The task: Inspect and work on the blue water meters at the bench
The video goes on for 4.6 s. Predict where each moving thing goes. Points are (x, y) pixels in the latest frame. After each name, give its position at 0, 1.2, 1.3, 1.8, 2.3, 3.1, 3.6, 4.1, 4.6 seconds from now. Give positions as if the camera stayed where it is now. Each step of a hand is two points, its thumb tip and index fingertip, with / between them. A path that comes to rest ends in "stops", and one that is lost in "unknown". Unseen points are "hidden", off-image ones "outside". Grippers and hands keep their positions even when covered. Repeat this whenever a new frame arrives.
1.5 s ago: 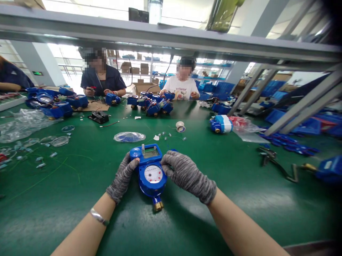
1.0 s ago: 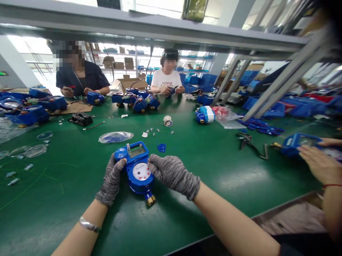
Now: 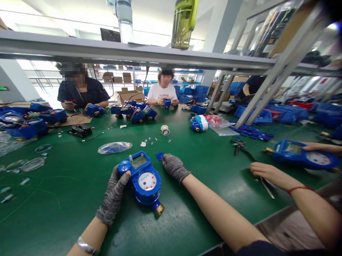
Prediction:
blue water meter with brass fittings: (144, 177) (144, 177) (144, 178) (144, 178) (142, 178) (136, 174) (134, 180) stops
left hand: (128, 172)/(126, 163) (128, 172)/(126, 163) (127, 172)/(125, 162) (128, 172)/(127, 165) (128, 172)/(127, 164) (128, 173)/(127, 165) (122, 168)/(124, 158) stops
right hand: (164, 160)/(164, 162) (164, 166)/(164, 166) (164, 165)/(164, 166) (167, 166)/(165, 165) (147, 171)/(146, 172) (131, 192)/(131, 185) (166, 159)/(165, 159) (164, 161)/(165, 162) (168, 159)/(167, 161)

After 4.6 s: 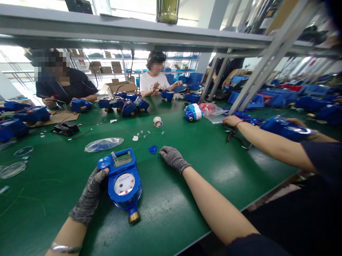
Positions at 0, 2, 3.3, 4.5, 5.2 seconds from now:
blue water meter with brass fittings: (123, 178) (125, 179) (126, 192) stops
right hand: (161, 152)/(161, 154) (135, 157)/(136, 158) (158, 152)/(158, 154) (155, 179)/(153, 177) (158, 185)/(152, 185)

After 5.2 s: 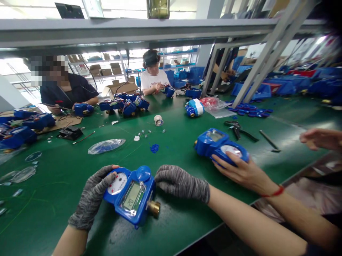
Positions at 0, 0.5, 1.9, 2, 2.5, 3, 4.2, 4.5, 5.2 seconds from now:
blue water meter with brass fittings: (128, 193) (127, 195) outside outside outside outside outside outside hidden
blue water meter with brass fittings: (222, 148) (222, 148) (191, 143) (190, 143) (150, 182) (137, 179) stops
left hand: (115, 173)/(116, 166) (113, 176)/(116, 166) (30, 207)/outside (61, 192)/(33, 185) (145, 173)/(137, 156) (133, 170)/(124, 153) (126, 166)/(126, 154) (127, 167)/(128, 154) (128, 167)/(128, 157)
right hand: (158, 184)/(153, 183) (149, 182)/(146, 176) unknown

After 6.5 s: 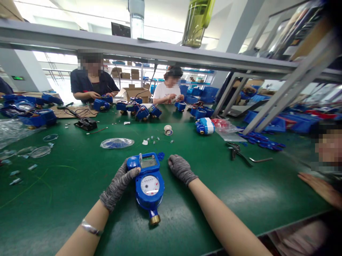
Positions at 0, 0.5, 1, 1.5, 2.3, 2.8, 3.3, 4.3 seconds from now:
blue water meter with brass fittings: (149, 181) (149, 181) (149, 180) (144, 183) (144, 180) (141, 185) stops
right hand: (170, 161)/(170, 163) (174, 158)/(173, 158) (172, 162)/(171, 163) (139, 177)/(138, 176) (133, 191)/(136, 186) (170, 158)/(168, 157) (163, 158)/(164, 159) (166, 160)/(165, 160)

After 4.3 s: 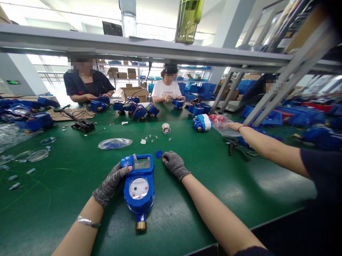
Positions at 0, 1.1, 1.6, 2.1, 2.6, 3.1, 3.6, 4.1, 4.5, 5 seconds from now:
blue water meter with brass fittings: (139, 183) (139, 184) (138, 183) (138, 184) (134, 195) (141, 189) stops
left hand: (132, 166)/(138, 157) (132, 165)/(135, 156) (134, 166)/(137, 157) (136, 178)/(130, 160) (120, 186)/(112, 179) (131, 172)/(131, 166) stops
right hand: (164, 158)/(163, 158) (156, 165)/(154, 165) (155, 163)/(154, 162) (155, 167)/(153, 161) (164, 200)/(159, 190) (162, 156)/(163, 156) (166, 159)/(165, 159) (168, 160)/(166, 158) (166, 160)/(165, 160) (167, 181)/(163, 178)

